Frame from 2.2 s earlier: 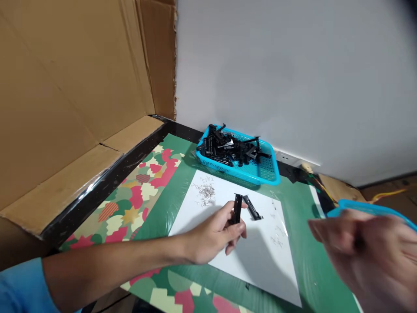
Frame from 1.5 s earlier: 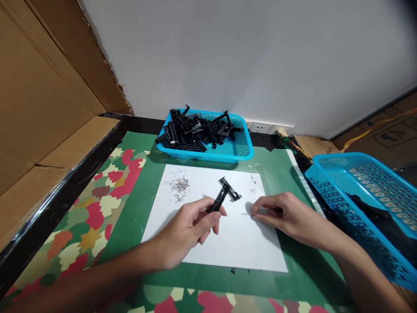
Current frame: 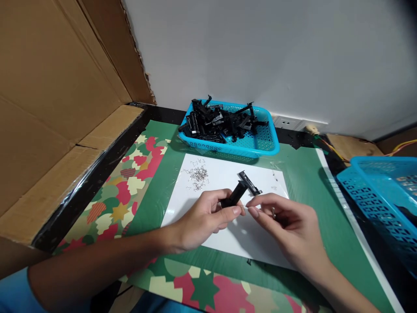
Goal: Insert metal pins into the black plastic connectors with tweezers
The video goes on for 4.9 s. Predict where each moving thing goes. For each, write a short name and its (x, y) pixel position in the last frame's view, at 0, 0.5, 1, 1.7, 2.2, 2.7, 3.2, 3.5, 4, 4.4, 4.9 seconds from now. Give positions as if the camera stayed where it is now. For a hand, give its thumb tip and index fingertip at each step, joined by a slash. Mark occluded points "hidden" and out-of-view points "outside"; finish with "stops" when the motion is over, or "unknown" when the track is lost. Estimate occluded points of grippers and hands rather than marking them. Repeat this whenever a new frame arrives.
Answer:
black plastic connector: (235, 196) (240, 203) (238, 200) (229, 186) (229, 187) (227, 189) (223, 184) (228, 190) (240, 201) (240, 204) (243, 206)
left hand: (248, 208)/(242, 212) (246, 209)/(240, 219) (247, 211)/(239, 217) (238, 199)/(233, 207) (241, 200)/(231, 213) (244, 214)/(226, 208) (242, 204)/(228, 208) (243, 206)/(235, 212) (240, 222)/(235, 218) (237, 224)/(234, 219) (235, 225)/(234, 221)
right hand: (251, 208)/(248, 211) (245, 214)/(247, 218) (256, 224)/(243, 215) (250, 223)/(234, 206) (243, 229)/(224, 221) (247, 226)/(239, 227) (243, 214)/(242, 216) (243, 211)/(242, 215) (255, 229)/(241, 225) (252, 227)/(237, 225) (258, 228)/(236, 226)

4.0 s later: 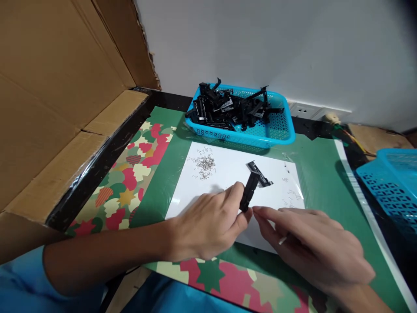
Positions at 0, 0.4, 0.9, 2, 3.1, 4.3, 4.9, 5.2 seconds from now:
black plastic connector: (249, 191) (249, 194) (252, 196) (253, 200) (242, 206) (247, 179) (256, 188) (261, 200)
thin metal tweezers: (283, 240) (275, 237) (275, 237) hidden (272, 200) hidden hidden hidden
left hand: (249, 212)/(243, 208) (245, 214)/(242, 209) (242, 215)/(241, 211) (247, 205)/(247, 201) (243, 207)/(244, 208) (246, 191)/(239, 189) (252, 194)/(245, 197) (264, 205)/(265, 210)
right hand: (266, 219)/(251, 215) (262, 217)/(246, 215) (268, 219)/(245, 216) (273, 210)/(257, 197) (258, 202)/(257, 210) (295, 189)/(290, 189) (295, 193)/(295, 199) (287, 202)/(285, 207)

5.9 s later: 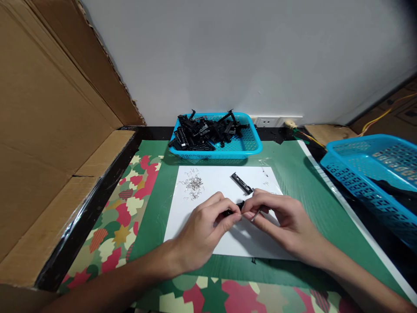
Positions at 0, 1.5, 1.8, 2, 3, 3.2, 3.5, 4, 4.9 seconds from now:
black plastic connector: (233, 210) hidden (194, 174) (197, 172) (221, 203) (219, 197) (228, 191) (222, 185) (232, 201)
thin metal tweezers: (256, 214) hidden hidden hidden hidden hidden (236, 217) (243, 203) hidden
right hand: (247, 213)/(244, 219) (216, 200)/(220, 202) (222, 202)/(220, 205) (226, 203)/(221, 203) (234, 200)/(234, 207) (232, 199)/(230, 205) (232, 204)/(220, 200) (225, 198)/(223, 201) (247, 194)/(254, 205)

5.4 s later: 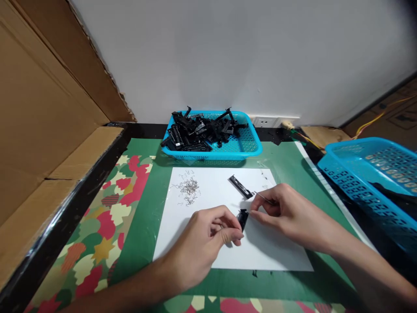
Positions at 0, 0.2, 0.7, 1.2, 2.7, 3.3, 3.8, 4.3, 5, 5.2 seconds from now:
black plastic connector: (241, 221) (242, 221) (239, 219) (238, 222) (228, 198) (227, 197) (228, 200) (230, 202) (236, 214) (236, 213)
thin metal tweezers: hidden (265, 196) (262, 198) hidden (260, 191) (260, 194) (259, 196) (251, 209) hidden hidden
left hand: (243, 230)/(242, 234) (244, 231)/(242, 236) (237, 226)/(238, 231) (235, 229)/(237, 236) (232, 212)/(236, 218) (232, 211)/(237, 215) (234, 211)/(239, 215) (236, 214)/(238, 220) (242, 228)/(249, 229) (242, 226)/(249, 228)
right hand: (248, 213)/(258, 221) (249, 213)/(259, 222) (245, 209)/(256, 221) (246, 212)/(257, 226) (248, 197)/(253, 202) (249, 201)/(250, 202) (248, 200)/(250, 207) (234, 209)/(238, 216) (246, 203)/(250, 212) (244, 204)/(250, 215)

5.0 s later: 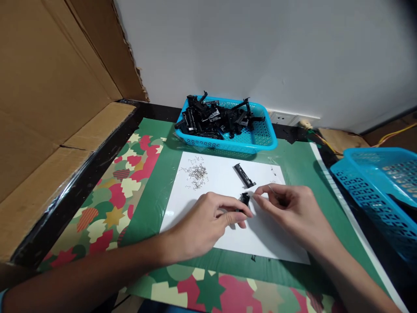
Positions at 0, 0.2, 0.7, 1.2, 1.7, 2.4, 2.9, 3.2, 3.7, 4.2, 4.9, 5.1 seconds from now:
black plastic connector: (242, 202) (243, 201) (243, 201) (241, 201) (243, 202) (245, 208) (247, 209) (247, 203) (263, 212) outside hidden hidden
black plastic connector: hidden hidden hidden hidden hidden hidden hidden hidden hidden hidden (231, 108) (240, 103)
thin metal tweezers: hidden hidden hidden (258, 200) (263, 196) (270, 188) (270, 188) (271, 186) (292, 226) hidden hidden hidden
left hand: (249, 215)/(253, 217) (248, 213)/(254, 217) (247, 213)/(252, 220) (241, 214)/(253, 218) (239, 214)/(252, 217) (229, 221)/(251, 223) (227, 222)/(252, 223) (232, 218)/(250, 221) (257, 211)/(241, 185) (216, 168)/(219, 168) (220, 181)/(226, 185) (220, 176)/(223, 173)
right hand: (253, 193)/(255, 203) (251, 194)/(254, 206) (253, 196)/(253, 202) (253, 201)/(251, 206) (271, 189)/(261, 184) (259, 189)/(256, 190) (258, 191)/(257, 190) (263, 192)/(257, 190) (289, 208)/(272, 209) outside (229, 109)/(231, 108) (242, 95)/(252, 104)

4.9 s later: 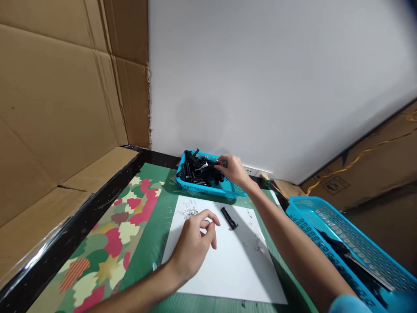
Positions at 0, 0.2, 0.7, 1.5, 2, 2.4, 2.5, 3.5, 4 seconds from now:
black plastic connector: (218, 163) (225, 164) (238, 236) (227, 222) (225, 226) (226, 227) (225, 225) (226, 225) (228, 235)
left hand: (214, 223)/(218, 226) (214, 218)/(216, 215) (237, 243)/(235, 238) (229, 230)/(225, 237) (231, 234)/(226, 238) (233, 236)/(228, 243) (232, 235)/(228, 241) (234, 235)/(227, 242) (233, 242)/(221, 265)
right hand: (216, 165)/(218, 163) (226, 160)/(232, 165) (235, 215)/(252, 226) (245, 238)/(245, 243) (234, 237)/(230, 239) (234, 235)/(232, 241) (234, 234)/(233, 240) (238, 232)/(237, 238) (240, 228)/(242, 235)

